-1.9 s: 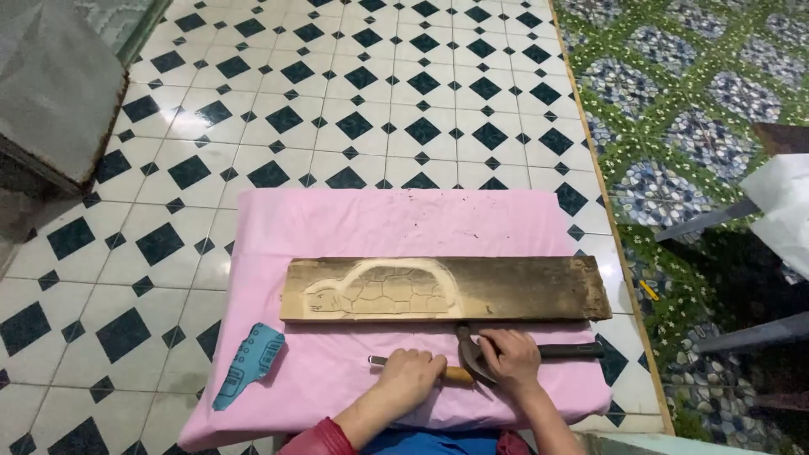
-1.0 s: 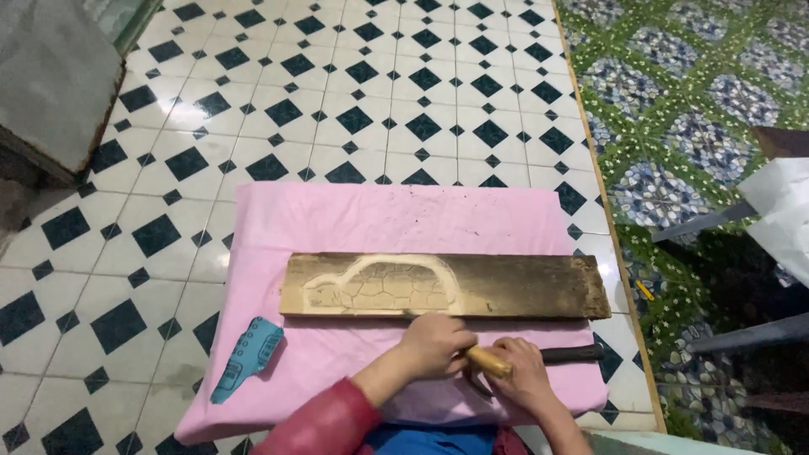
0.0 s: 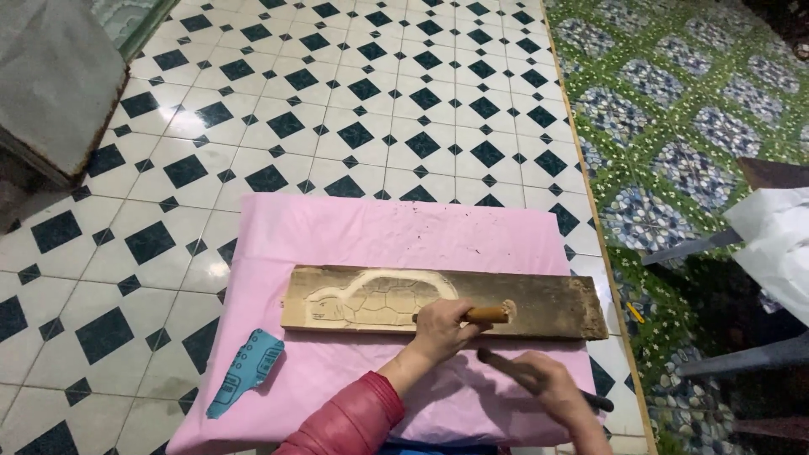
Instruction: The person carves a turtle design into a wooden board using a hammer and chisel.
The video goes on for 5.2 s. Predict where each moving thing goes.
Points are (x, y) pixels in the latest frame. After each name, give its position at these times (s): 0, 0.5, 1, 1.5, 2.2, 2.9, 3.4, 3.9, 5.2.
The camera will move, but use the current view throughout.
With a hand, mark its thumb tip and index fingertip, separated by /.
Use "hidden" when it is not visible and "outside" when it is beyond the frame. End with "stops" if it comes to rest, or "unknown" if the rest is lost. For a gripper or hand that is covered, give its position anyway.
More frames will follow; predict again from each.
wooden-handled chisel: (463, 315) (462, 312) (464, 311) (464, 309) (468, 313) (468, 311) (466, 311) (468, 304) (466, 294)
claw hammer with black handle: (550, 384) (573, 349) (578, 344) (579, 340) (587, 346) (579, 349) (577, 343) (573, 338) (571, 311)
left hand: (487, 319)/(475, 313) (488, 323)/(476, 306) (489, 322)/(482, 305) (492, 318)/(480, 306) (493, 324)/(488, 303) (491, 321)/(481, 308) (490, 324)/(485, 304) (495, 315)/(485, 299) (492, 300)/(481, 290)
right hand: (515, 379)/(509, 370) (561, 336)/(562, 329) (561, 334)/(562, 325) (563, 332)/(562, 318) (571, 334)/(572, 328) (564, 337)/(563, 335) (561, 339)/(566, 322) (554, 331)/(557, 321) (551, 306)/(551, 289)

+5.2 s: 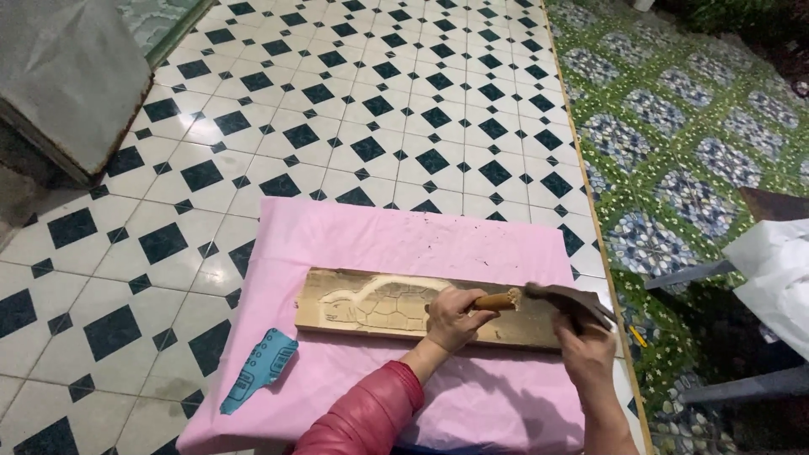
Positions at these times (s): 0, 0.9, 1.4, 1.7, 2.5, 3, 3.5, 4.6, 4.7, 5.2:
wooden-handled chisel: (473, 303) (472, 300) (473, 299) (473, 300) (472, 287) (468, 287) stops
claw hammer with black handle: (576, 324) (574, 319) (574, 321) (575, 321) (574, 306) (565, 307) (571, 289) stops
left hand: (499, 310)/(488, 300) (497, 308)/(487, 294) (498, 308)/(488, 298) (500, 308)/(488, 295) (493, 290)/(486, 281) (490, 292)/(483, 280) (486, 288)/(478, 275) stops
right hand: (557, 318)/(557, 302) (555, 325)/(555, 302) (554, 323)/(553, 310) (555, 317)/(557, 307) (554, 307)/(559, 293) (541, 324)/(549, 315) (548, 280)/(554, 283) (541, 289)/(543, 295) (542, 286)/(544, 294) (548, 291)/(548, 294)

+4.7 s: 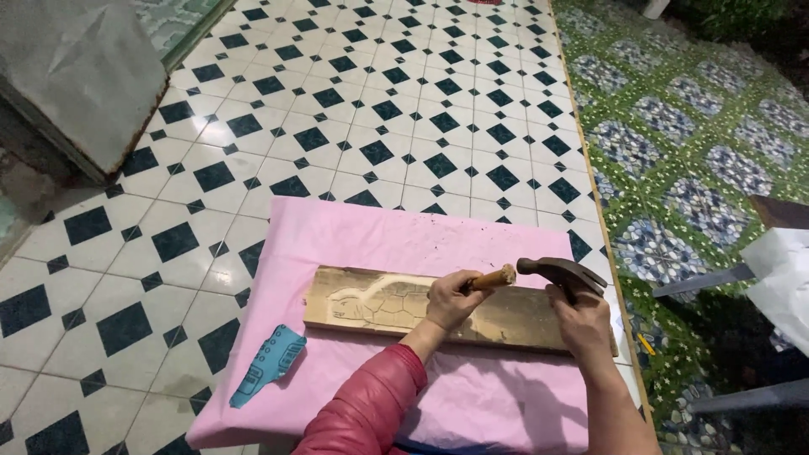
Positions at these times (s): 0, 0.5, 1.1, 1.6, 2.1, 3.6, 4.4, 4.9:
wooden-handled chisel: (471, 284) (471, 286) (476, 291) (474, 290) (478, 290) (417, 286) (395, 278) (430, 300)
claw hammer with black handle: (570, 291) (574, 294) (591, 304) (596, 304) (602, 305) (514, 280) (527, 291) (513, 287)
left hand: (491, 292)/(483, 279) (489, 294)/(485, 279) (497, 296)/(494, 285) (492, 296)/(489, 284) (498, 295)/(494, 286) (438, 278)/(432, 269) (386, 270)/(399, 271) (454, 290)/(441, 300)
right hand: (547, 289)/(550, 296) (553, 294)/(554, 296) (572, 298)/(569, 292) (580, 295)/(579, 282) (581, 299)/(586, 282) (457, 266)/(451, 256) (471, 279)/(463, 254) (460, 279)/(453, 254)

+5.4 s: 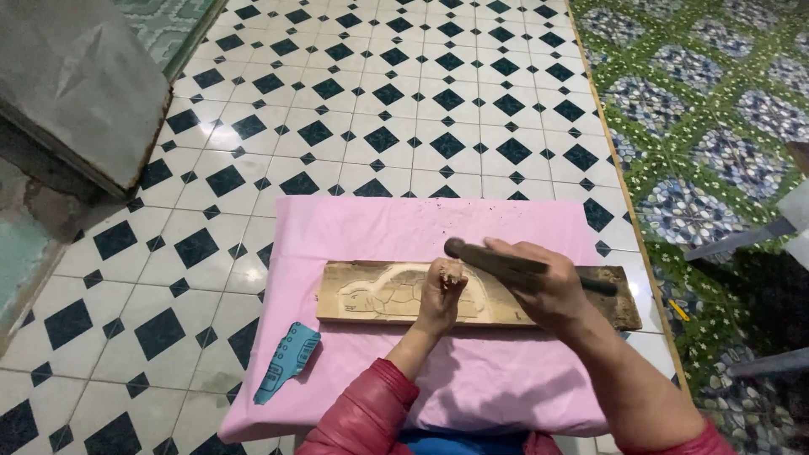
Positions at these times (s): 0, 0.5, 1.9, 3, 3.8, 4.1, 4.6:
wooden-handled chisel: (444, 281) (421, 268) (428, 259) (454, 263) (420, 254) (426, 263) (429, 264)
claw hammer with black handle: (531, 273) (540, 287) (540, 271) (560, 264) (557, 275) (532, 267) (524, 261)
left hand: (468, 272)/(458, 278) (445, 263)/(439, 272) (453, 254)/(441, 259) (482, 275)/(459, 273) (442, 249)/(413, 255) (457, 262)/(437, 269) (456, 267)/(439, 272)
right hand: (493, 267)/(488, 244) (479, 281)/(490, 281) (491, 264)/(495, 261) (518, 240)/(524, 252) (490, 263)/(484, 247) (472, 252)/(477, 251) (461, 260)/(467, 255)

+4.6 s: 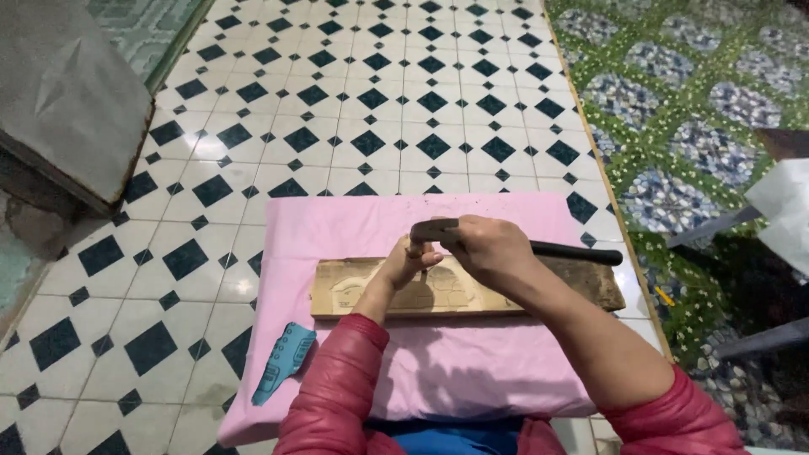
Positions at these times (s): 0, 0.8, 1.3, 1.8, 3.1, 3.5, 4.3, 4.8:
claw hammer with black handle: (506, 245) (493, 246) (486, 250) (501, 251) (509, 250) (508, 251) (498, 251) (505, 257)
left hand: (443, 259)/(427, 265) (442, 260)/(430, 255) (443, 268)/(439, 252) (449, 262)/(435, 261) (444, 263)/(425, 266) (448, 268)/(431, 269) (447, 266)/(436, 256) (443, 267)/(427, 268)
right hand: (445, 247)/(451, 243) (432, 245)/(438, 246) (437, 247)/(423, 231) (442, 248)/(454, 255) (460, 246)/(474, 249) (454, 240)/(453, 236) (440, 243)/(450, 248) (443, 254)/(459, 258)

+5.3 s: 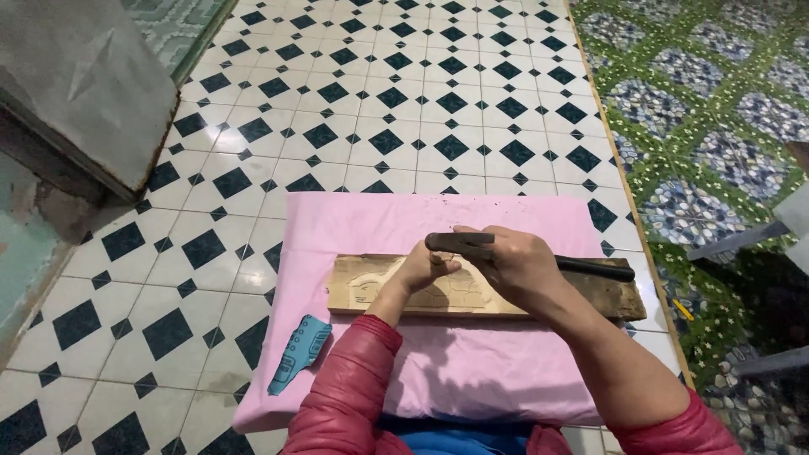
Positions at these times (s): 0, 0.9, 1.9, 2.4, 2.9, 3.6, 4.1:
wooden-handled chisel: (436, 260) (423, 258) (428, 254) (397, 256) (407, 255) (409, 257) (402, 253)
left hand: (461, 270)/(443, 268) (451, 256)/(439, 257) (455, 249)/(442, 257) (407, 238)/(401, 258) (427, 244)/(414, 260) (441, 252)/(430, 254) (417, 236)/(416, 253)
right hand: (456, 250)/(475, 257) (458, 252)/(467, 254) (460, 234)/(467, 242) (471, 248)/(468, 242) (472, 256)/(471, 254) (453, 249)/(461, 252) (460, 252)/(471, 255)

